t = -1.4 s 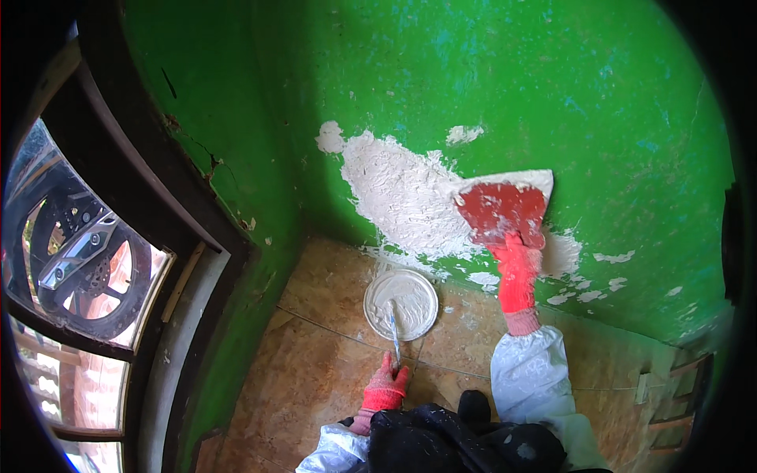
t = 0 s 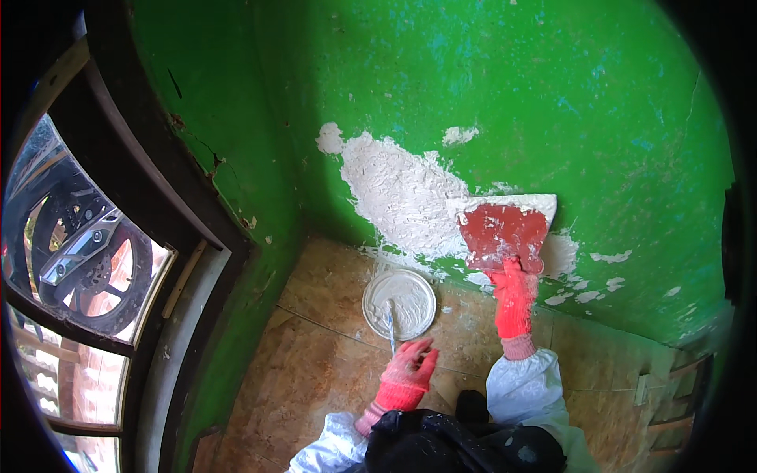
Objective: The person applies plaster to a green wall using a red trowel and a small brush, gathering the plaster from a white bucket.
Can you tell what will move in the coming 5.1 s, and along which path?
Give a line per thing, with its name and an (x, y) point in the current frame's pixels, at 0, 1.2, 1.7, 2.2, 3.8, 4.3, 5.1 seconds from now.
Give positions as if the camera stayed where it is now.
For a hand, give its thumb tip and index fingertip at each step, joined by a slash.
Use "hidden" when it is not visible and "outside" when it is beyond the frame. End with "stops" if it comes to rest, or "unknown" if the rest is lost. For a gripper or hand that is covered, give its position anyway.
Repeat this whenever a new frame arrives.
red plastering trowel: (505, 229) (486, 238) (481, 235) (466, 227) (441, 211) (462, 183) (472, 207)
left hand: (438, 354)/(428, 337) (468, 255)/(474, 263) (462, 259)/(471, 269) (464, 270)/(480, 272) (448, 310)/(458, 313) (450, 316)/(459, 323) (459, 315)/(468, 322)
right hand: (505, 263)/(500, 263) (501, 244)/(502, 239) (499, 246)/(499, 235) (492, 241)/(494, 240) (455, 229)/(460, 223) (479, 206)/(484, 198) (478, 226)/(481, 223)

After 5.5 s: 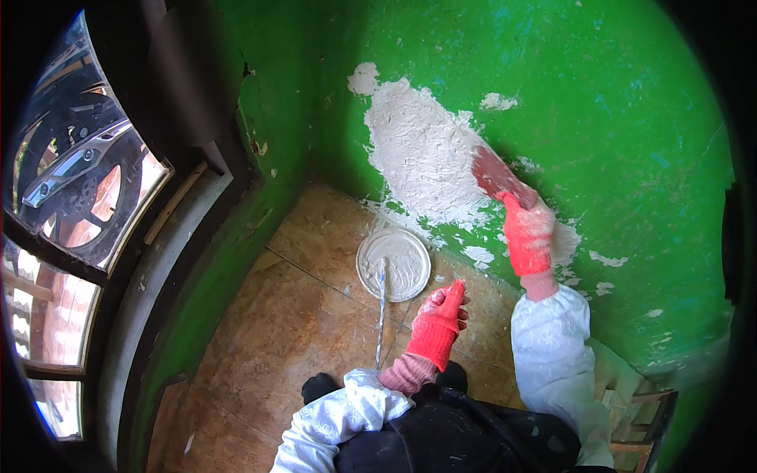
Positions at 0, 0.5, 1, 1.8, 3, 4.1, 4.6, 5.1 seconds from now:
red plastering trowel: (497, 177) (502, 187) (504, 179) (455, 188) (441, 174) (415, 156) (412, 148) (410, 136)
left hand: (458, 283)/(463, 292) (457, 282)/(463, 291) (457, 281)/(463, 290) (458, 278)/(466, 290) (449, 276)/(459, 286) (439, 274)/(449, 283) stops
right hand: (505, 196)/(507, 192) (506, 205)/(512, 210) (511, 201)/(512, 196) (464, 202)/(466, 198) (451, 186)/(460, 178) (428, 172)/(431, 164) (425, 168)/(426, 159) (430, 155)/(427, 147)

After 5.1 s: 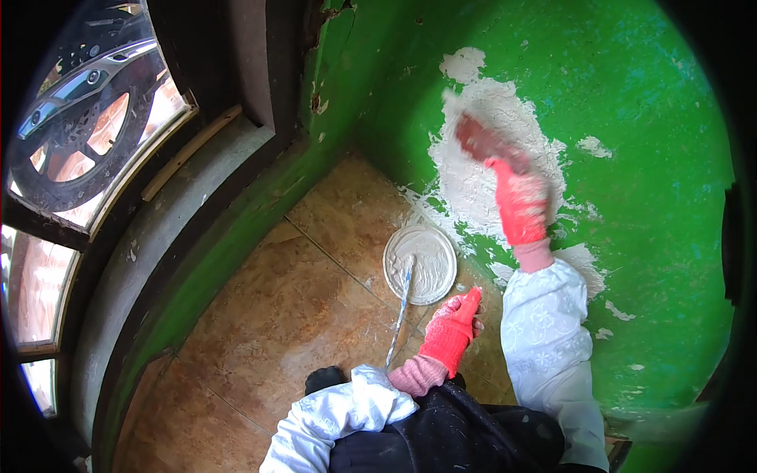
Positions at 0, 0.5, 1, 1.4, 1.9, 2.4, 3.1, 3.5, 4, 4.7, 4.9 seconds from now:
red plastering trowel: (484, 140) (485, 173) (478, 160) (496, 115) (505, 120) (492, 175) (516, 182) (508, 208) (500, 221) (544, 193) (543, 235)
left hand: (478, 291)/(478, 302) (477, 290)/(478, 302) (478, 292)/(482, 302) (477, 289)/(478, 299) (476, 287)/(479, 299) (476, 289)/(479, 302) (466, 301)/(469, 311) (470, 305)/(471, 316) (481, 310)/(481, 322) (481, 305)/(483, 315) (493, 303)/(491, 310)
right hand: (499, 167)/(498, 157) (492, 188)/(495, 180) (495, 176)/(495, 170) (508, 139)/(513, 137) (518, 141)/(526, 133) (506, 191)/(510, 190) (521, 204)/(524, 189) (518, 230)/(516, 221) (516, 237)/(515, 228) (546, 219)/(548, 206) (547, 255)/(552, 239)

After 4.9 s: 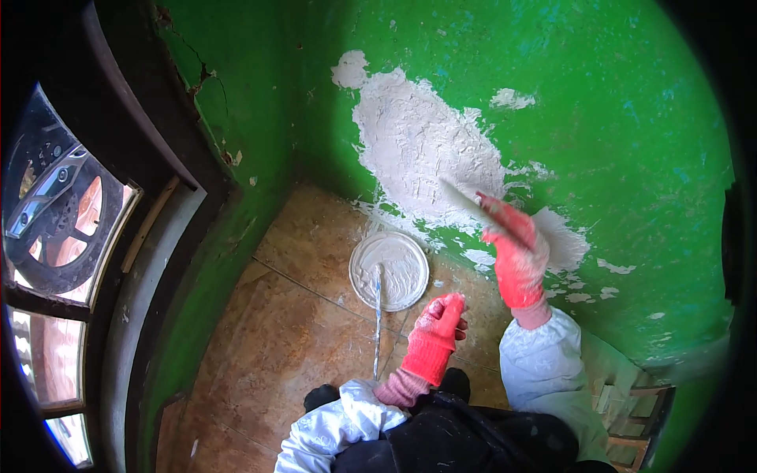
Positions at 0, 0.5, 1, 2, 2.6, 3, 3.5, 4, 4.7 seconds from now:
red plastering trowel: (485, 213) (442, 253) (459, 254) (372, 316) (381, 308) (384, 311) (385, 310) (392, 320) (381, 316)
small blue-handled brush: (378, 318) (378, 318) (378, 318) (421, 288) (415, 306) (418, 293) (419, 306) (411, 295) (417, 304)
left hand: (457, 295)/(463, 302) (450, 307)/(446, 283) (451, 290)/(458, 284) (372, 333)/(356, 346) (385, 322)/(379, 321) (390, 329)/(383, 328) (389, 323)/(386, 323) (395, 327)/(387, 326) (387, 324)/(380, 323)
right hand: (497, 233)/(494, 215) (488, 266)/(490, 242) (480, 272)/(477, 252) (430, 333)/(430, 315) (440, 343)/(431, 320) (442, 334)/(432, 310) (438, 342)/(430, 319) (434, 329)/(426, 308) (442, 342)/(436, 319)

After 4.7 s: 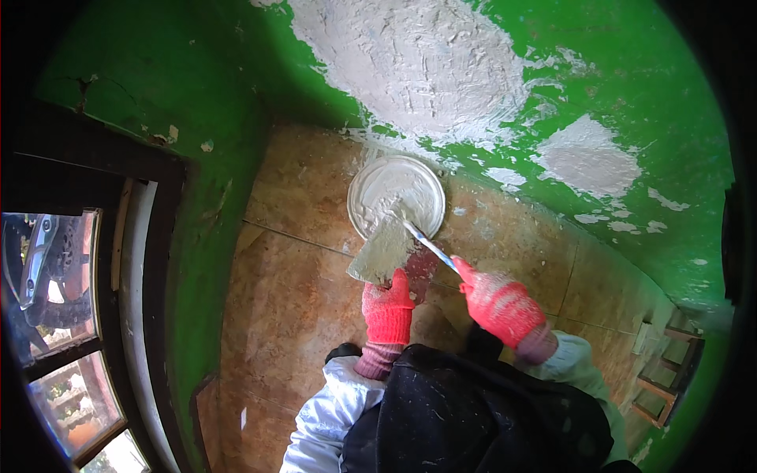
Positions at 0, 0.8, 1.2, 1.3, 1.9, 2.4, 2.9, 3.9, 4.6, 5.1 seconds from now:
red plastering trowel: (395, 259) (392, 258) (391, 258) (391, 258) (389, 255) (393, 257) (408, 274) (410, 266) (406, 269) (405, 271)
small blue-handled brush: (432, 246) (426, 235) (423, 233) (418, 242) (434, 220) (453, 215) (431, 224) (437, 214) (422, 195) (401, 209)
left hand: (402, 269)/(396, 267) (399, 273)/(391, 269) (396, 267)/(392, 264) (397, 268)/(393, 265) (392, 271)/(387, 267) (403, 291)/(405, 254) (422, 302)/(423, 275) (419, 299)/(413, 262) (427, 287)/(423, 278) (429, 283)/(423, 282)
right hand: (468, 287)/(460, 258) (463, 275)/(453, 245) (463, 277)/(447, 245) (464, 279)/(447, 248) (473, 265)/(457, 237) (491, 256)/(478, 227) (471, 248)/(456, 231) (467, 245)/(455, 231) (460, 220)/(448, 213) (452, 224)/(434, 211)

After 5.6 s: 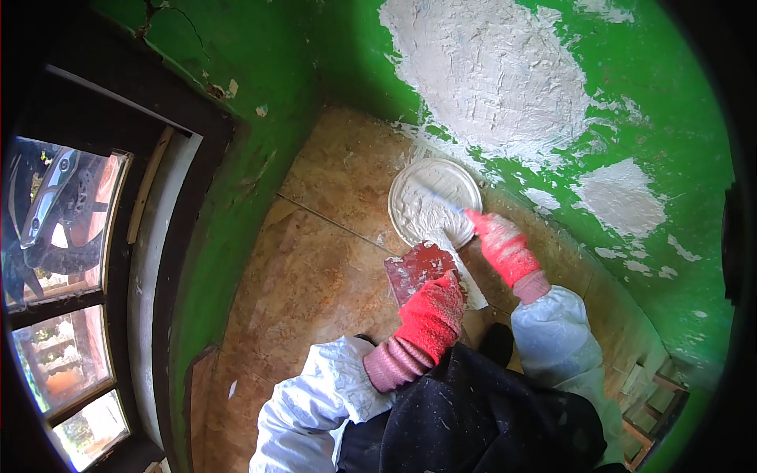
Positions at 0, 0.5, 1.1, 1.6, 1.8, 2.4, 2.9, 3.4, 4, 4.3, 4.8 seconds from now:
red plastering trowel: (433, 273) (430, 275) (424, 289) (422, 291) (416, 292) (414, 297) (411, 302) stops
small blue-handled brush: (446, 202) (450, 194) (452, 229) (473, 237) (475, 231) (476, 243) (490, 253) (451, 254) (480, 231) (474, 225) (447, 238)
left hand: (454, 291)/(449, 283) (448, 296)/(443, 281) (436, 316)/(437, 296) (426, 324)/(431, 290) (421, 335)/(427, 290) (416, 329)/(423, 294) (415, 334)/(421, 301) (415, 336)/(422, 305) (412, 342)/(418, 309) (416, 340)/(426, 308) (414, 339)/(425, 309)
right hand: (487, 230)/(470, 213) (493, 216)/(476, 201) (488, 258)/(475, 241) (495, 268)/(485, 255) (495, 271)/(486, 257) (509, 281)/(498, 264) (515, 286)/(508, 273) (495, 278)/(487, 270) (493, 272)/(486, 257) (486, 254)/(481, 255) (472, 271)/(466, 256)

